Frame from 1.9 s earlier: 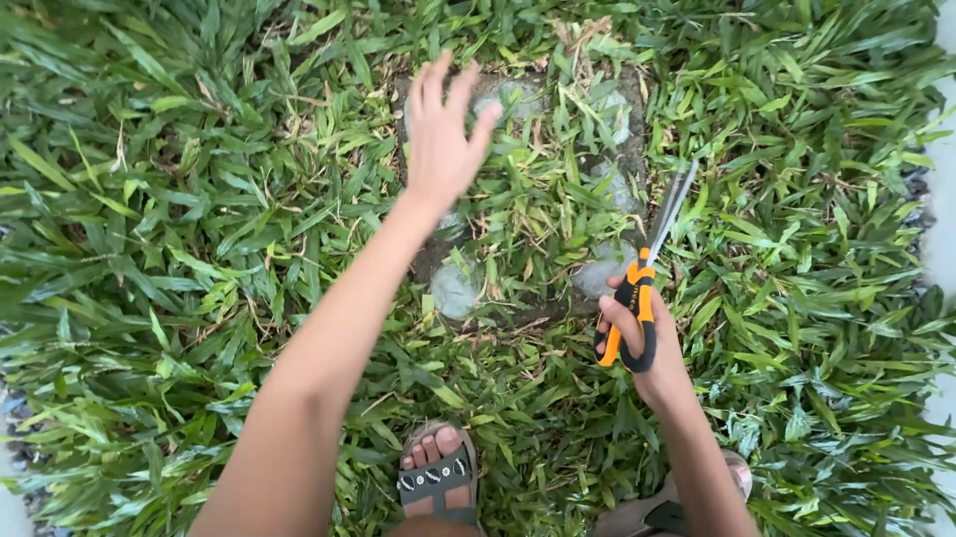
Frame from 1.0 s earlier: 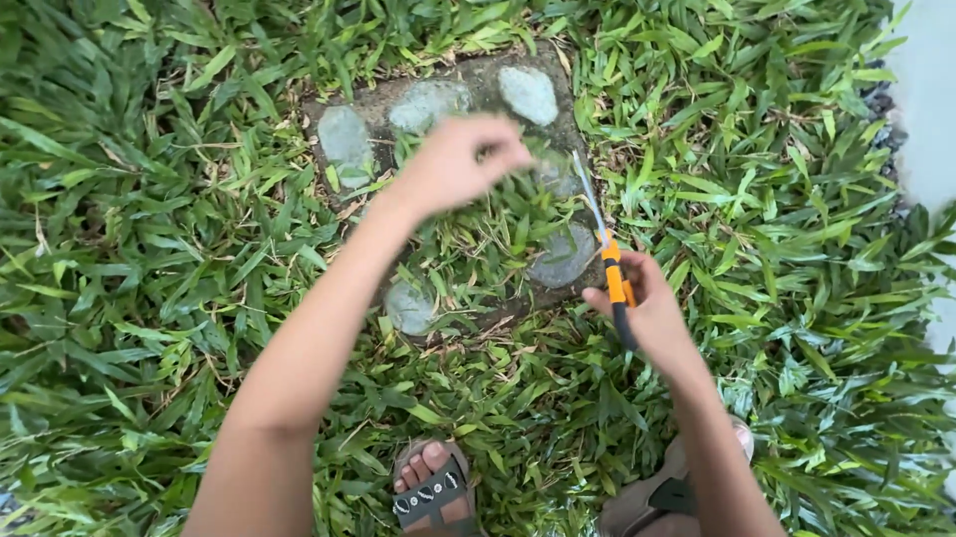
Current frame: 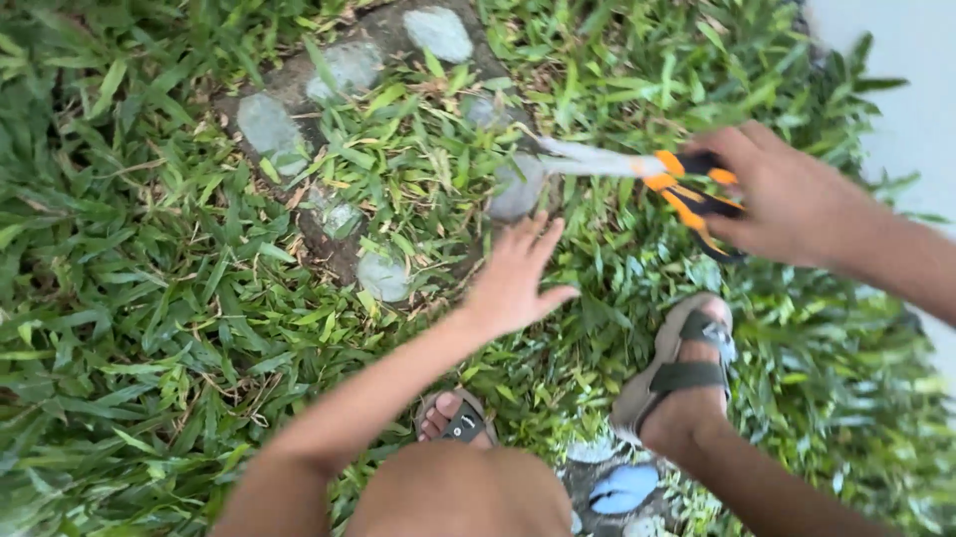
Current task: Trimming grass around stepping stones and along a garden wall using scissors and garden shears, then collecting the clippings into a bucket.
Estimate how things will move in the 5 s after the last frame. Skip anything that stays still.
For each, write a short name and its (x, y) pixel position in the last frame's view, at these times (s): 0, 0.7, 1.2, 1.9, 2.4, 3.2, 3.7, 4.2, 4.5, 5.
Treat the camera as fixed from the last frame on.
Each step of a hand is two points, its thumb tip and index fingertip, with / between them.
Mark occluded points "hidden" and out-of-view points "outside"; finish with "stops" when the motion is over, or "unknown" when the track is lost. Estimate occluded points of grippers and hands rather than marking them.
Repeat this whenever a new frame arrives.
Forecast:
orange and black scissors: (660, 170) (699, 283) (667, 235) (666, 230) (611, 242) (666, 222) (665, 192) (662, 134) stops
bunch of grass clippings: (400, 164) (400, 164) (400, 164) (400, 164) (400, 164) (400, 164) (400, 164) (400, 164) (400, 164) (406, 133)
left hand: (578, 290)/(558, 220) (590, 237)/(579, 175) (572, 253)/(578, 246) (518, 262)/(518, 235) (561, 266)/(565, 260) (549, 298)/(558, 306) (471, 323)/(457, 290) (426, 273)/(350, 239) (386, 155)/(338, 123) (488, 171)/(350, 119)
right hand: (699, 219)/(696, 150) (733, 327)/(730, 278) (704, 270)/(706, 210) (705, 260)/(684, 218) (654, 264)/(627, 227) (692, 267)/(693, 203) (676, 239)/(693, 170) (678, 181)/(703, 120) (513, 95)/(492, 45) (441, 110)/(409, 87)

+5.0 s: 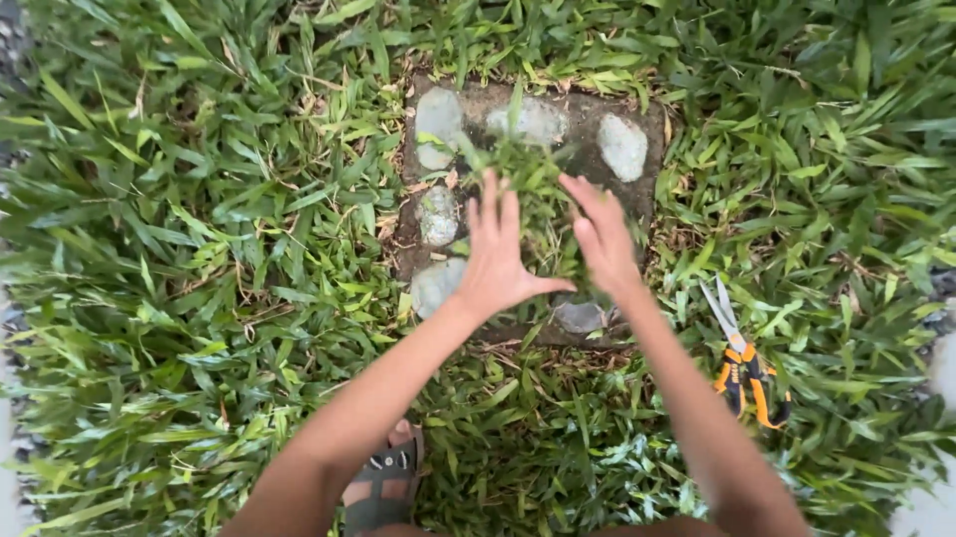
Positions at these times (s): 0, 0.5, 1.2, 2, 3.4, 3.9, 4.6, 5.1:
bunch of grass clippings: (535, 209) (561, 216) hidden hidden hidden hidden hidden hidden
left hand: (577, 289)/(503, 173) (588, 255)/(564, 206) unknown
right hand: (578, 220)/(565, 178) (601, 246)/(570, 218) unknown

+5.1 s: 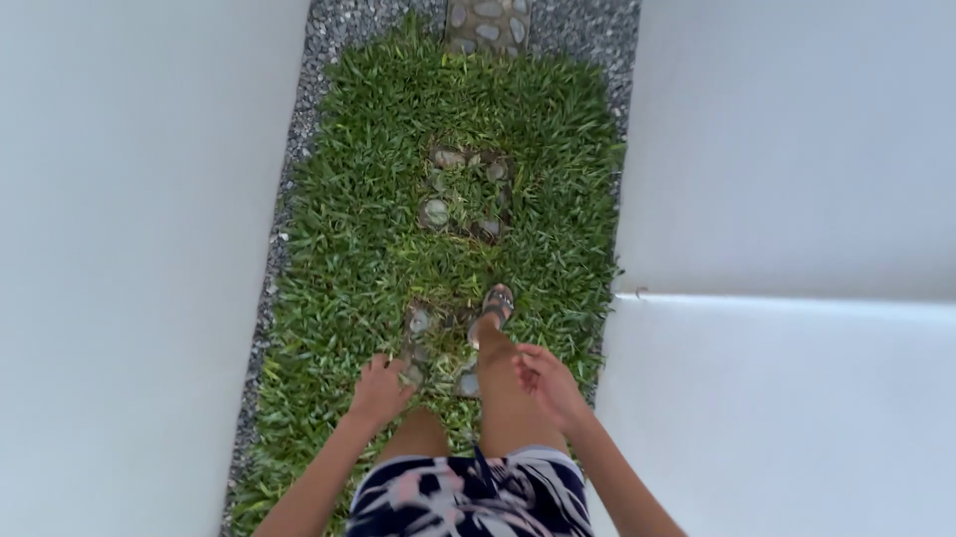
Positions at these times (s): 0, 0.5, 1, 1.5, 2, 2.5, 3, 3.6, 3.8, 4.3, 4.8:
bunch of grass clippings: (466, 189) (466, 189) (466, 189) (482, 185) (493, 209) (508, 229) (514, 239) (496, 332) (481, 358) (464, 352) (468, 350)
left hand: (408, 390)/(400, 367) (441, 215)/(429, 212) unknown
right hand: (526, 366)/(519, 356) (497, 234)/(493, 231) (492, 189)/(495, 194) (484, 195)/(488, 192) (497, 203)/(496, 204) (520, 222)/(516, 222) (525, 234)/(520, 234) (508, 314)/(500, 314) (495, 348)/(499, 346) (478, 356)/(484, 349) (475, 361)/(470, 358)

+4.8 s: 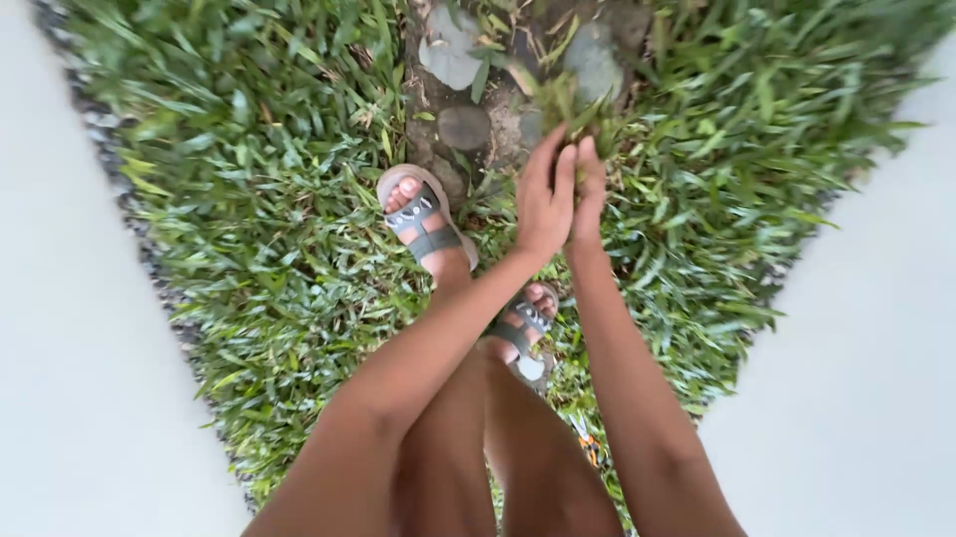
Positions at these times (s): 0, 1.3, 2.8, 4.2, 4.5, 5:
bunch of grass clippings: (575, 116) hidden outside outside outside outside

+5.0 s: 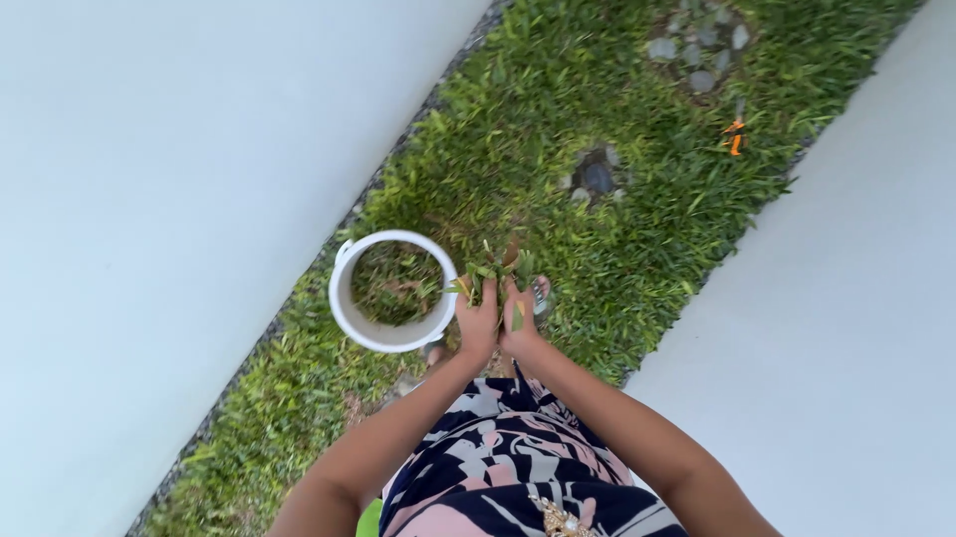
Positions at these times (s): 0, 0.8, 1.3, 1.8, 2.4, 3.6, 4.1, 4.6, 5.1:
bunch of grass clippings: (494, 274) (393, 300) (397, 289) hidden hidden hidden hidden hidden hidden
left hand: (491, 280)/(489, 275) (365, 283)/(362, 291) (434, 277)/(438, 278) (642, 236)/(647, 236) (743, 68)/(749, 57) outside outside outside outside
right hand: (508, 277)/(504, 273) (413, 288)/(413, 298) (472, 308)/(471, 293) (686, 307)/(682, 295) (822, 172)/(818, 163) outside outside outside outside

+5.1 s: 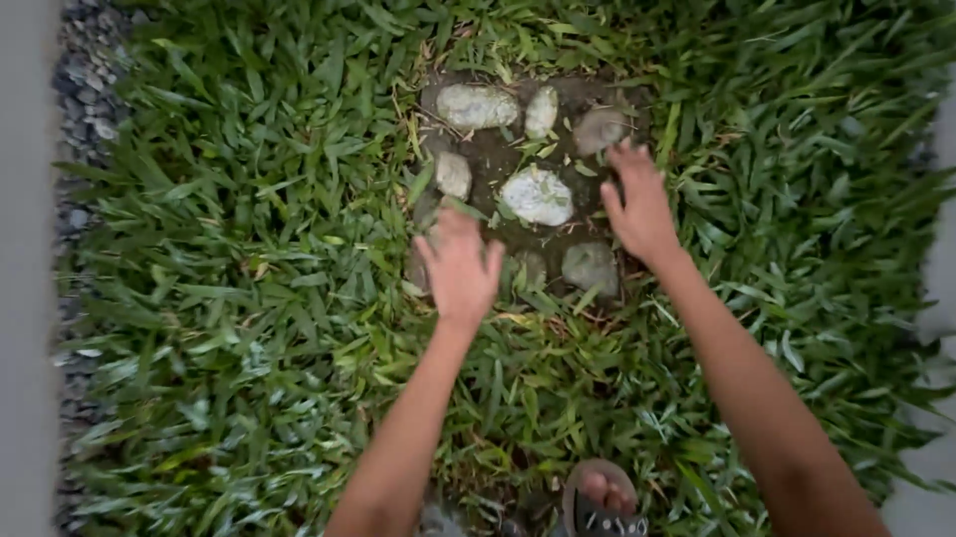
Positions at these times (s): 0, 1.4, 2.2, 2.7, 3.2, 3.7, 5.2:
small handful of grass blades: hidden (559, 288) (559, 288) (599, 280) (634, 312) (687, 290) (691, 317)
left hand: (490, 237)/(454, 204) (565, 157)/(567, 145) (550, 303)/(486, 259) (576, 212)/(553, 172) (598, 314)/(610, 307) (670, 285)/(676, 277) (601, 324)/(616, 276)
right hand: (603, 192)/(607, 158) (612, 203)/(602, 193) (637, 263)/(628, 232) (690, 269)/(679, 241) (697, 282)/(681, 263) (694, 274)/(654, 264) (688, 262)/(696, 291)

